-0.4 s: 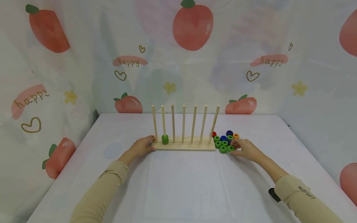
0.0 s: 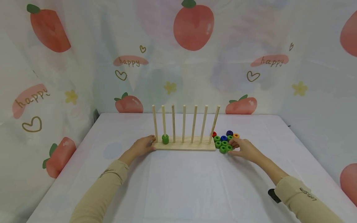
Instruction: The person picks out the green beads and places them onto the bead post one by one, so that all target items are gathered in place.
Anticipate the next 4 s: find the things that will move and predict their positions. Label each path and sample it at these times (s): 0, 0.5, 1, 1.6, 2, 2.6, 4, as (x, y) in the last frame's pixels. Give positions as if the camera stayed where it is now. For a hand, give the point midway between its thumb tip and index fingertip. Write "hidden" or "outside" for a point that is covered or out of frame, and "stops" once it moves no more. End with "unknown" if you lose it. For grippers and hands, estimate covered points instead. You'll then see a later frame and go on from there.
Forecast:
green wooden bead: (229, 148) (222, 146) (216, 146) (207, 143) (200, 145) (192, 141) (172, 125)
right hand: (234, 149) (229, 147) (222, 146) (213, 144) (206, 144) (199, 141) (178, 125)

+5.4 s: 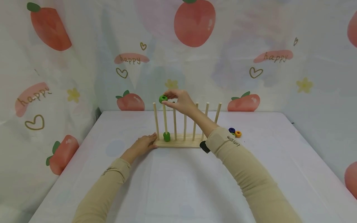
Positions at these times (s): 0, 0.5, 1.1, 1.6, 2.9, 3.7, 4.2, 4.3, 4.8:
green wooden bead: (163, 99) (164, 111) (166, 132) stops
right hand: (169, 100) (169, 101) (169, 101) (169, 100) (198, 110) (217, 120) (226, 126) (228, 128) (233, 136)

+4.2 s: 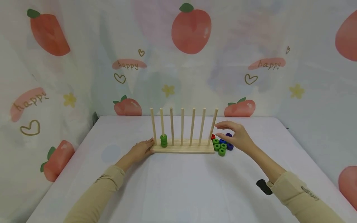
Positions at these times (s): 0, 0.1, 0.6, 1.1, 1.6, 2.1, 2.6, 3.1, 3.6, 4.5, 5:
green wooden bead: (221, 152) (221, 152) (221, 152) (221, 152) (221, 152) (221, 152) (221, 153) (221, 153) (220, 152) (214, 149) (206, 147)
right hand: (222, 131) (224, 132) (229, 141) (230, 149) (229, 151) (227, 151) (227, 153) (227, 155) (226, 153) (220, 149) (212, 147)

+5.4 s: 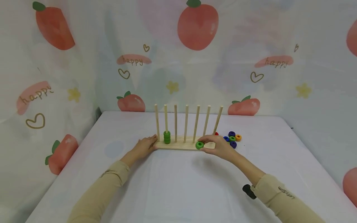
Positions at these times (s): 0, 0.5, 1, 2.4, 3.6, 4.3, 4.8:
green wooden bead: (199, 146) (191, 135) (183, 127) (166, 107) (166, 102) (167, 130) (167, 130)
right hand: (206, 145) (198, 135) (190, 127) (172, 107) (171, 103) stops

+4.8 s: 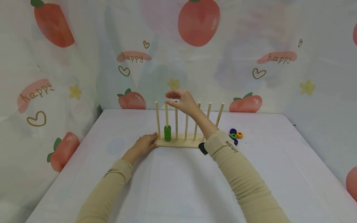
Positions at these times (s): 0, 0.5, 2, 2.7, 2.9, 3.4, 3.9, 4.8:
right hand: (172, 99) (172, 99) (187, 104) (209, 113) (215, 117) (225, 126) (228, 131) (235, 138)

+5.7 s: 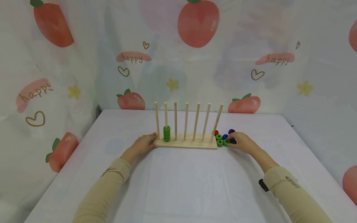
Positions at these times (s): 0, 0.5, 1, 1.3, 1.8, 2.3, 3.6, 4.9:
green wooden bead: (226, 142) (226, 142) (227, 143) (227, 142) (227, 141) (222, 140) (201, 139) (180, 128)
right hand: (233, 142) (232, 143) (233, 143) (233, 143) (233, 142) (229, 141) (207, 139) (186, 129)

